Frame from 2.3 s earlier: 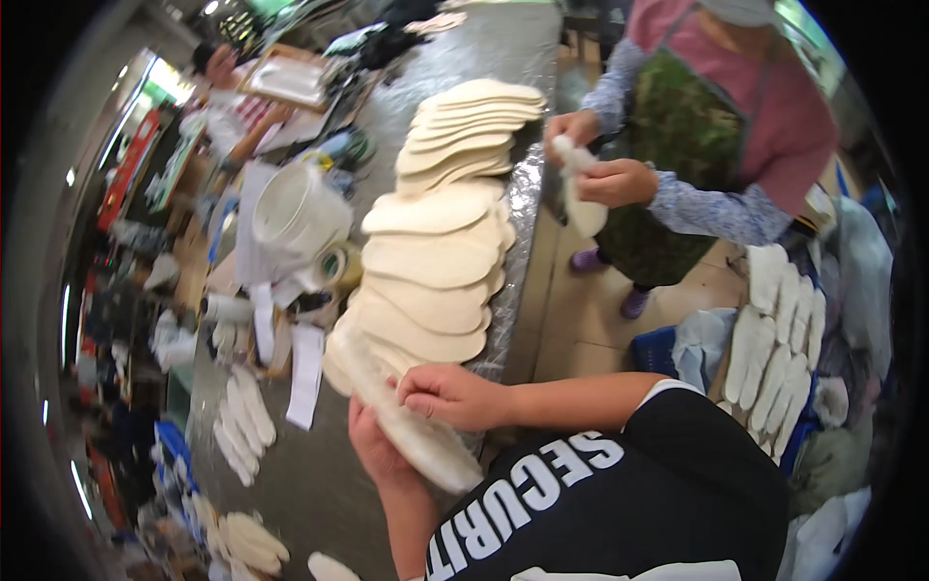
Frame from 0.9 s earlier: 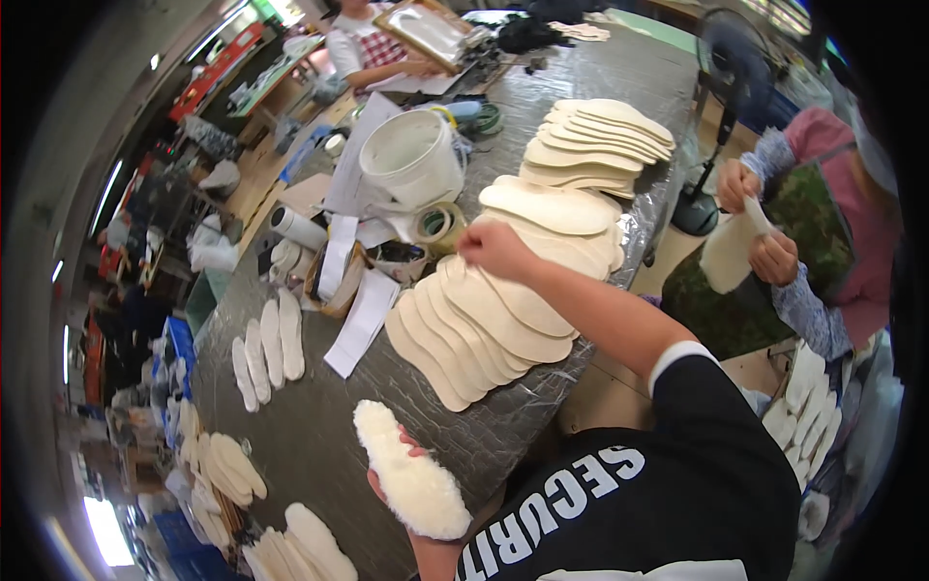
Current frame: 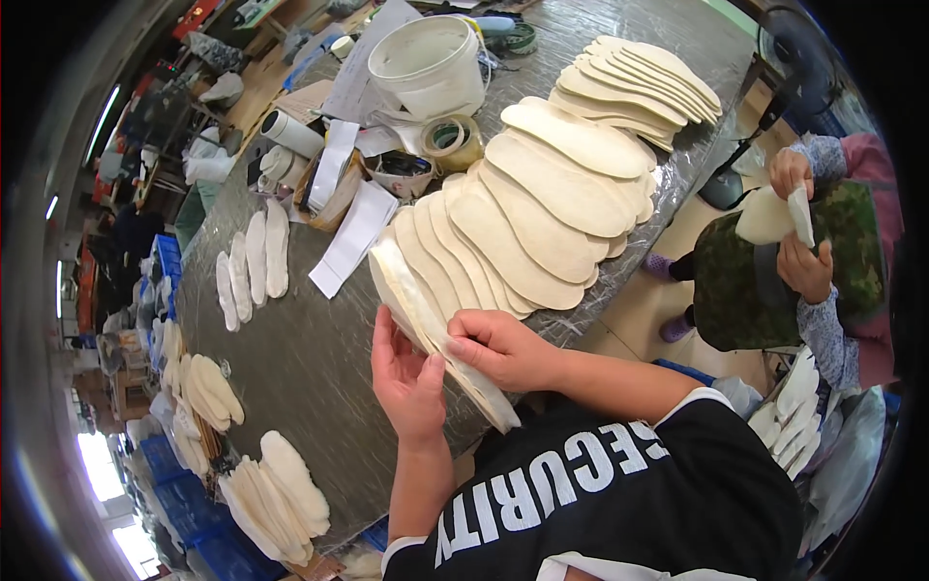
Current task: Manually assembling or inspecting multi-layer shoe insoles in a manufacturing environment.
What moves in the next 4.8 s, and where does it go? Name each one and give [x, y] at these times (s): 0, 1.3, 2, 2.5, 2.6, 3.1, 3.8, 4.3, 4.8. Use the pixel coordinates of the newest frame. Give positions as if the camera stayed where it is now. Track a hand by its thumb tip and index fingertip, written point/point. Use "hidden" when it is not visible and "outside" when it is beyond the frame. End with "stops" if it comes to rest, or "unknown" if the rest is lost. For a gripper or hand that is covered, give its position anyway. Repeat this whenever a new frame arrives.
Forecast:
white fleece-lined insole: [438, 340] [466, 348] [486, 346] [490, 346] [492, 347] [492, 346] [403, 421] [408, 412] [399, 396]
left hand: [435, 354]/[385, 308] [470, 354]/[433, 304] [483, 363]/[448, 307] [497, 358]/[453, 304] [499, 356]/[457, 305] [480, 354]/[458, 312] [359, 454]/[338, 439] [399, 448]/[395, 441] [390, 427]/[391, 428]
right hand: [446, 351]/[465, 357] [467, 345]/[482, 363] [485, 343]/[499, 356] [487, 325]/[497, 341] [481, 321]/[494, 336] [488, 336]/[501, 347] [467, 422]/[423, 403] [429, 404]/[403, 392] [407, 430]/[387, 428]

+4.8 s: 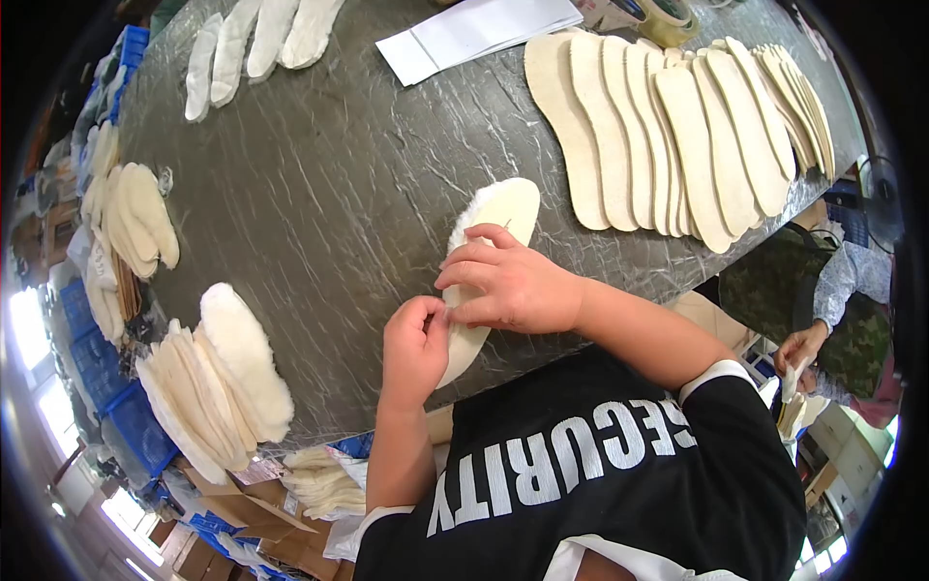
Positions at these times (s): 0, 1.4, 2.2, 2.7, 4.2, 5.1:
white fleece-lined insole: [479, 269] [571, 279] [514, 328] [489, 325] [472, 318] [481, 298]
left hand: [443, 312]/[442, 313] [474, 296]/[473, 298] [487, 336]/[485, 338] [470, 337]/[461, 325] [431, 354]/[413, 339] [399, 349]/[398, 348]
right hand: [480, 325]/[460, 318] [495, 314]/[489, 294] [520, 342]/[521, 328] [508, 329]/[510, 318] [524, 321]/[520, 280] [555, 325]/[556, 313]

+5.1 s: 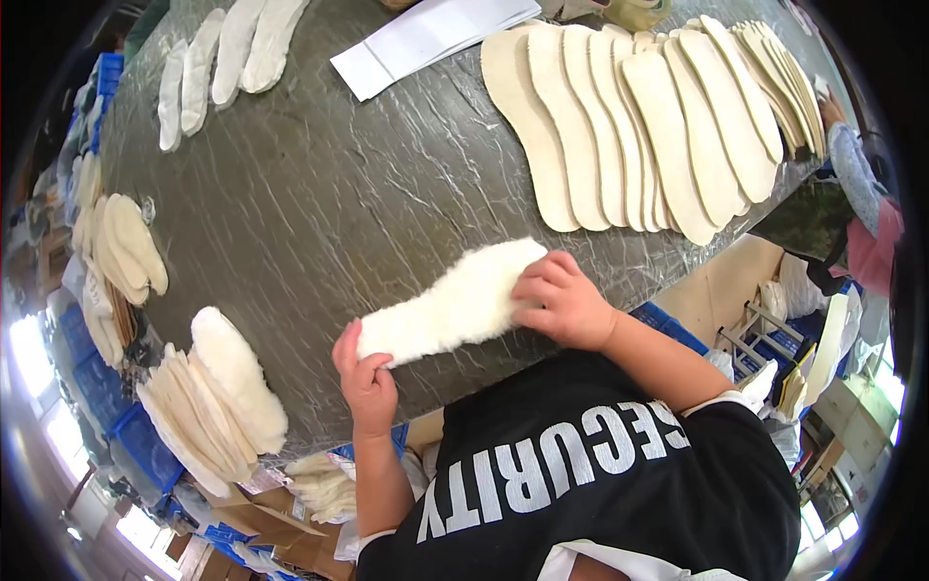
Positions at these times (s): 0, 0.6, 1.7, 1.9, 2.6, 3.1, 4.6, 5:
white fleece-lined insole: [450, 308] [447, 327] [445, 308] [446, 302] [458, 289] [469, 301] [500, 372] [468, 355]
left hand: [377, 361]/[375, 361] [379, 372]/[362, 351] [367, 372]/[360, 375] [377, 357]/[345, 329] [439, 379]/[385, 326] [484, 383]/[447, 342] [437, 346]/[462, 344] [360, 372]/[380, 361]
right hand: [525, 329]/[524, 318] [508, 309]/[505, 271] [525, 324]/[514, 319] [525, 318]/[515, 313] [527, 307]/[512, 307] [490, 382]/[487, 314] [537, 403]/[453, 303] [493, 401]/[421, 306]

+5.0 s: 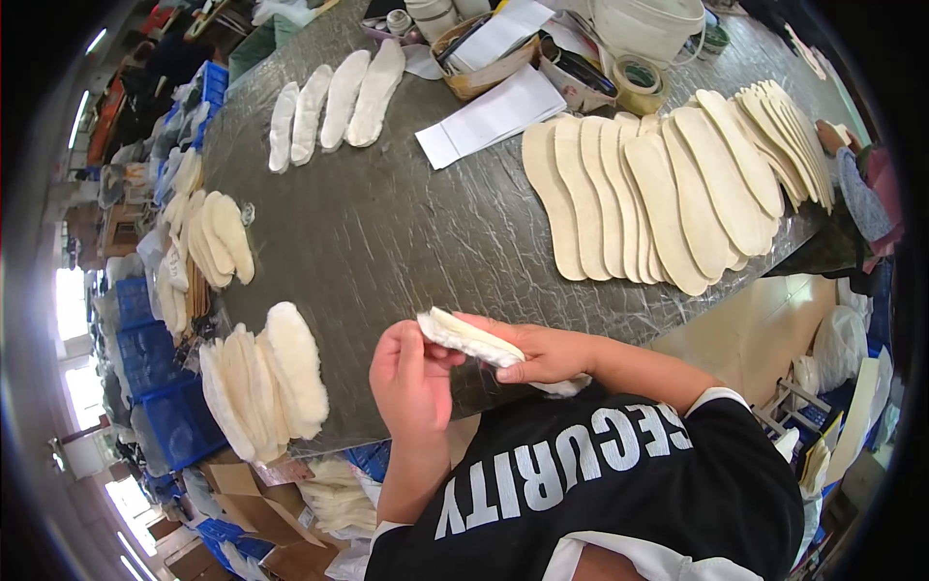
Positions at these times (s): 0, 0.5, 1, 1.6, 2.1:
white fleece-lined insole: [482, 344] [489, 369] [506, 376] [507, 392] [464, 348]
left hand: [407, 334]/[422, 332] [454, 372]/[437, 362] [466, 373]/[462, 368] [478, 368]/[468, 350] [441, 351]/[417, 325]
right hand: [496, 387]/[457, 311] [511, 391]/[457, 361] [511, 333]/[459, 351] [477, 337]/[448, 361] [506, 375]/[478, 324]

